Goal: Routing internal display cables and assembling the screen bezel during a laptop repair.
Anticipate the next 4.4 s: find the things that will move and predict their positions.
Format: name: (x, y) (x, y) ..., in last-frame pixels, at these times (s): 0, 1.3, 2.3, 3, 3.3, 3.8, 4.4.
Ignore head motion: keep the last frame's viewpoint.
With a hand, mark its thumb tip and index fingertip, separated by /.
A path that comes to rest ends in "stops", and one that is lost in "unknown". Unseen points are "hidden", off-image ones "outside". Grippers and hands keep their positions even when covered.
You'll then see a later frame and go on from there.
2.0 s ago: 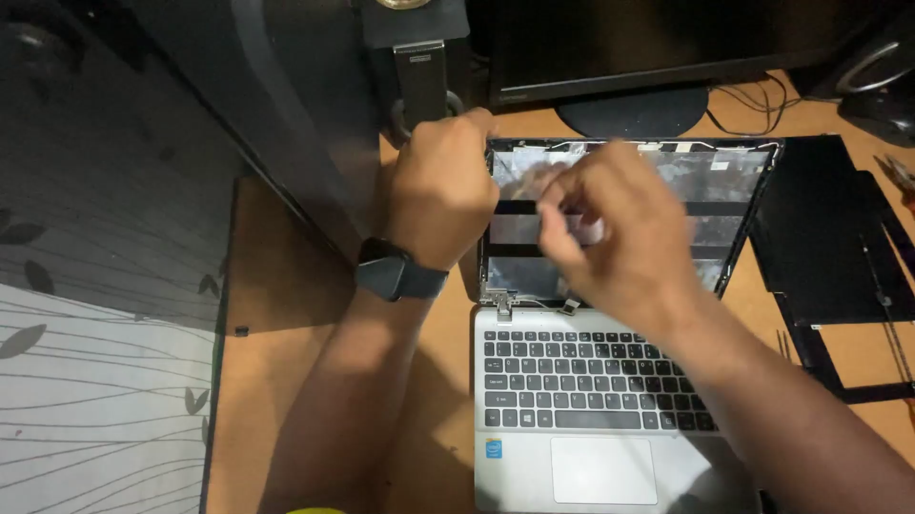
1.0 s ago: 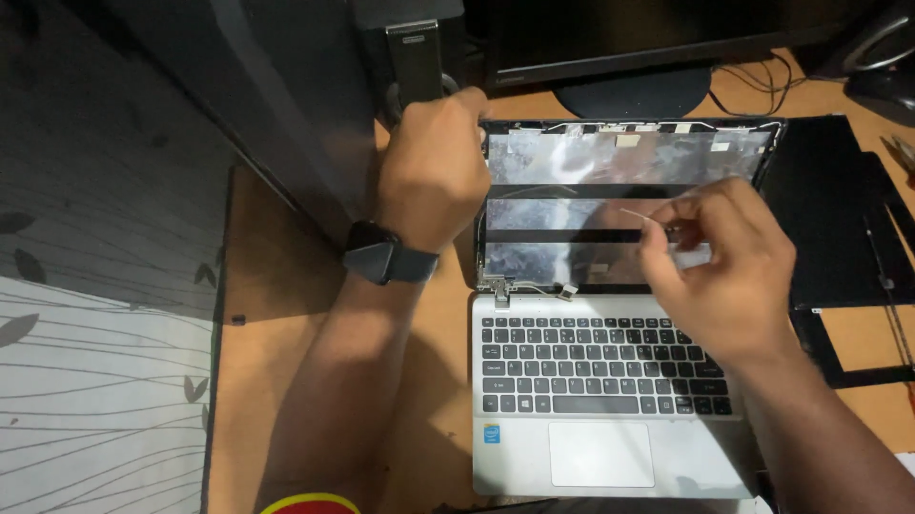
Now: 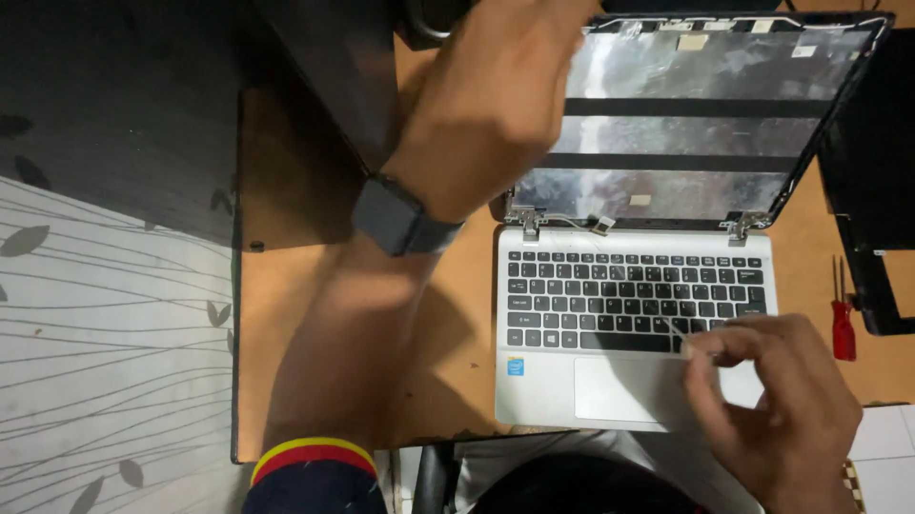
thin grey laptop cable: (618, 278) (599, 301) (584, 278) (575, 263) (584, 280) (564, 259) (574, 280)
left hand: (562, 42)/(573, 38) (610, 332)/(623, 338) (544, 256)/(541, 271) (583, 286)/(584, 299) (591, 293)/(593, 309) (588, 299)/(584, 303) (563, 268)/(562, 274)
right hand: (697, 344)/(703, 347) (681, 378)/(683, 381) (636, 347)/(641, 348) (611, 336)/(613, 336) (606, 305)/(609, 305) (591, 315)/(597, 320) (583, 300)/(595, 294)

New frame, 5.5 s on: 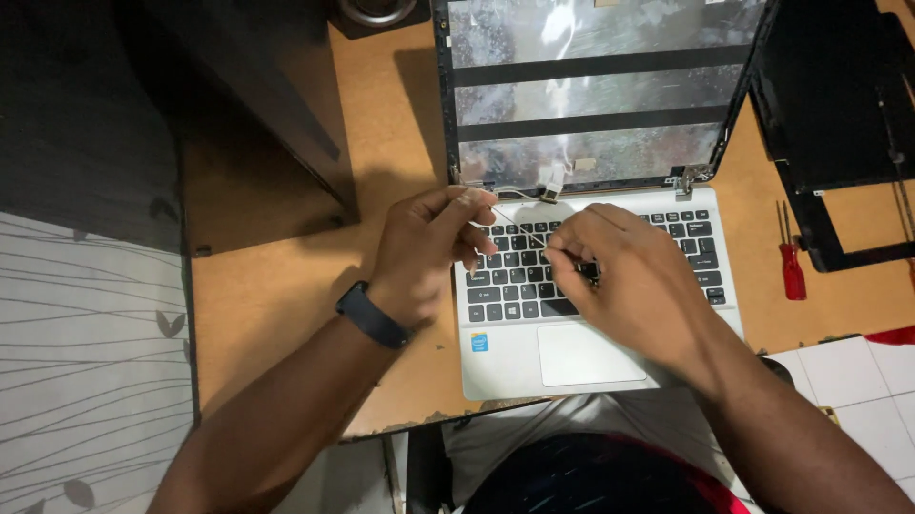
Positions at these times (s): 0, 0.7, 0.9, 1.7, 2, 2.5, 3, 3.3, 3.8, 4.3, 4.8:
thin grey laptop cable: (515, 224) (514, 245) (521, 245) (523, 229) (526, 234) (535, 243) (543, 269) (551, 269) (553, 280) (561, 288) (555, 284)
left hand: (477, 193)/(494, 204) (454, 185)/(470, 193) (448, 187)/(475, 194) (527, 234)/(532, 254) (531, 235)/(530, 262) (558, 302)/(530, 306) (533, 280)/(560, 283) (540, 282)/(560, 280) (545, 293)/(560, 290) (547, 292)/(554, 291) (545, 285)/(549, 283)
right hand: (552, 259)/(558, 256) (556, 297)/(564, 287) (568, 292)/(578, 283) (593, 262)/(587, 251) (565, 276)/(563, 276) (616, 270)/(613, 275) (617, 314)/(608, 300) (619, 320)/(628, 308) (595, 300)/(604, 304) (578, 313)/(576, 288) (570, 296)/(566, 284)

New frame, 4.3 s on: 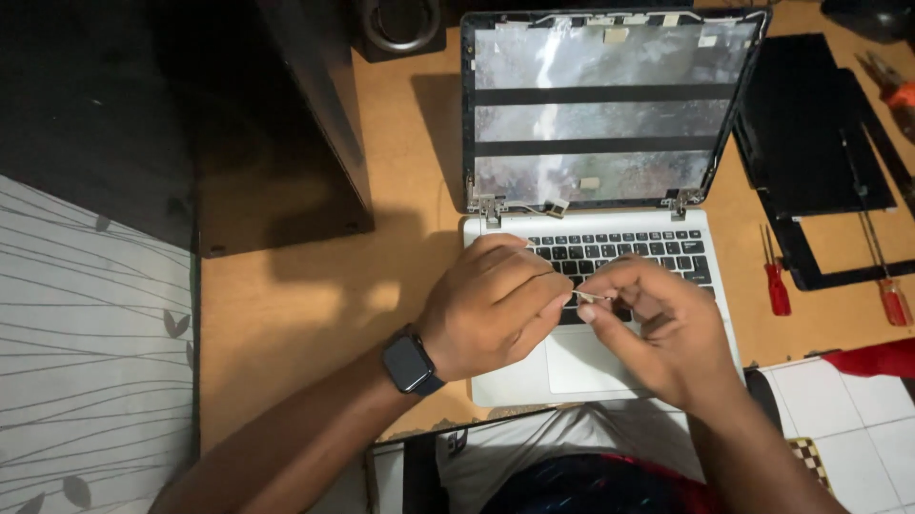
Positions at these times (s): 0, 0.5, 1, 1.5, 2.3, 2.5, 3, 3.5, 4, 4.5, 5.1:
left hand: (557, 291)/(564, 289) (555, 284)/(559, 282) (555, 287)/(563, 284) (555, 287)/(565, 290) (554, 291)/(567, 285) (569, 303)/(583, 288) (556, 290)/(583, 284) (547, 283)/(575, 286) (548, 285)/(556, 287) (550, 290)/(563, 289) (554, 289)/(569, 283)
right hand: (584, 316)/(581, 291) (575, 300)/(571, 288) (571, 304)/(573, 291) (572, 300)/(576, 288) (577, 292)/(575, 288) (567, 293)/(578, 301) (572, 286)/(573, 283) (561, 286)/(561, 288) (557, 287)/(563, 294) (555, 289)/(564, 295) (579, 289)/(575, 276)

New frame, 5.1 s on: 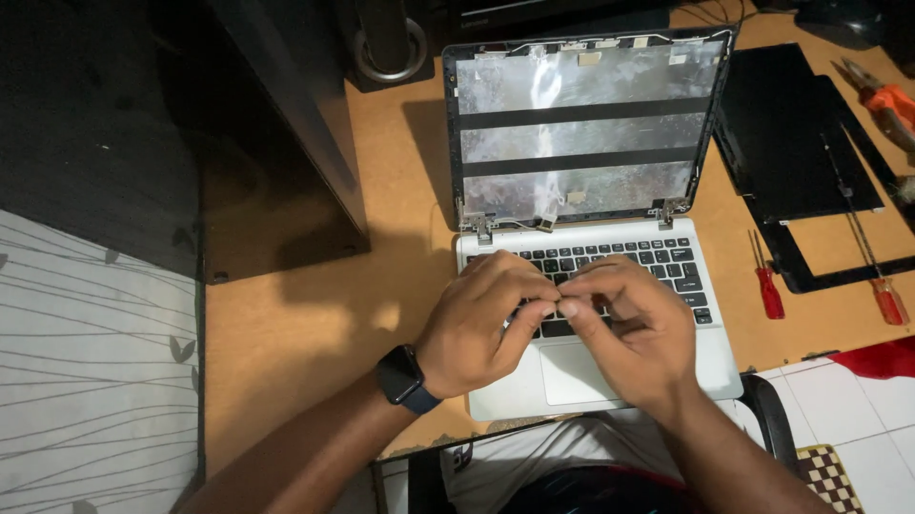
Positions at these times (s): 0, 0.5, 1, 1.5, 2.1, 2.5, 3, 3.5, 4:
thin grey laptop cable: (558, 296) (564, 303) (539, 216) (525, 125) (534, 96) (562, 117) (563, 135) (551, 170) (531, 206)
left hand: (544, 302)/(558, 295) (556, 312)/(563, 302) (439, 212)/(445, 187) (449, 208)/(451, 206) (447, 211)/(446, 222) (456, 201)/(450, 223) (456, 199)/(442, 228) (455, 204)/(459, 205) (452, 204)/(446, 224)
right hand: (569, 301)/(565, 289) (573, 305)/(577, 303) (618, 231)/(625, 237) (633, 67)/(652, 89) (646, 42)/(666, 63) (672, 47)/(687, 59) (675, 101)/(688, 111) (646, 235)/(656, 223) (635, 307)/(644, 295)

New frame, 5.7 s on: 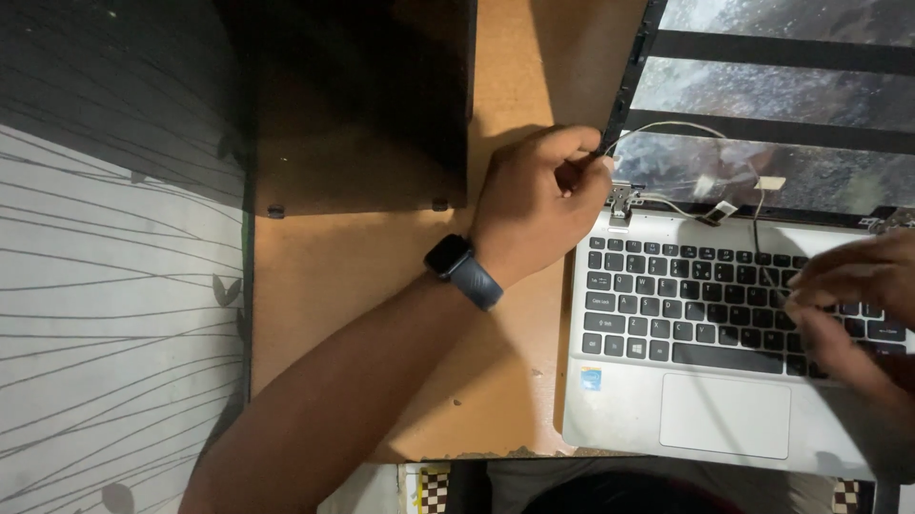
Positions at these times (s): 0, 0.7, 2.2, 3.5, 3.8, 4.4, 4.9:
thin grey laptop cable: (722, 140) (761, 128) (742, 139) (716, 63) (716, 73) (650, 87) (628, 114)
left hand: (597, 161)/(559, 183) (597, 154)/(573, 184) (600, 157)/(571, 182) (585, 162)/(595, 140) (604, 153)/(593, 171) (613, 140)/(590, 175) (625, 129)/(586, 172)
right hand: (817, 300)/(801, 295) (826, 309)/(810, 297) (817, 240)/(842, 236) (740, 244)/(714, 197) (726, 257)/(707, 243) (747, 305)/(693, 235) (686, 302)/(652, 250)

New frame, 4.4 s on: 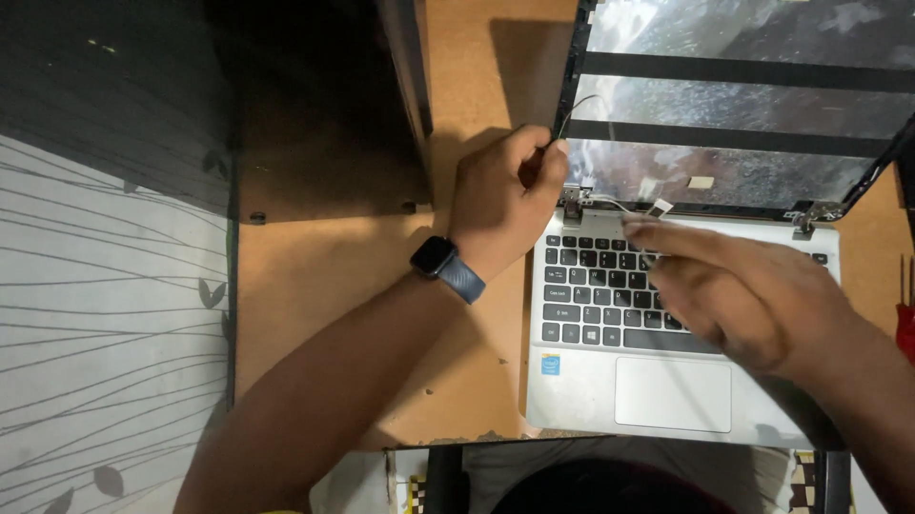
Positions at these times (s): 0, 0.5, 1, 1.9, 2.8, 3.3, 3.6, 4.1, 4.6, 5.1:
thin grey laptop cable: (592, 97) (569, 121) (661, 62) (638, 40) (654, 9) (632, 55) (625, 56) (631, 75) (639, 63) (644, 57)
left hand: (559, 144)/(543, 176) (565, 134)/(537, 174) (562, 127)/(557, 149) (565, 110)/(566, 92) (586, 86)/(570, 113) (576, 92)/(572, 105) (575, 93)/(563, 118) (575, 106)/(573, 77) (578, 94)/(573, 113) (572, 96)/(572, 92)
right hand: (692, 291)/(644, 230) (632, 288)/(601, 242) (689, 192)/(689, 171) (672, 168)/(686, 162) (695, 134)/(697, 115) (704, 165)/(688, 173) (701, 169)/(682, 168) (728, 172)/(708, 174) (721, 172)/(707, 176) (728, 172)/(745, 165)

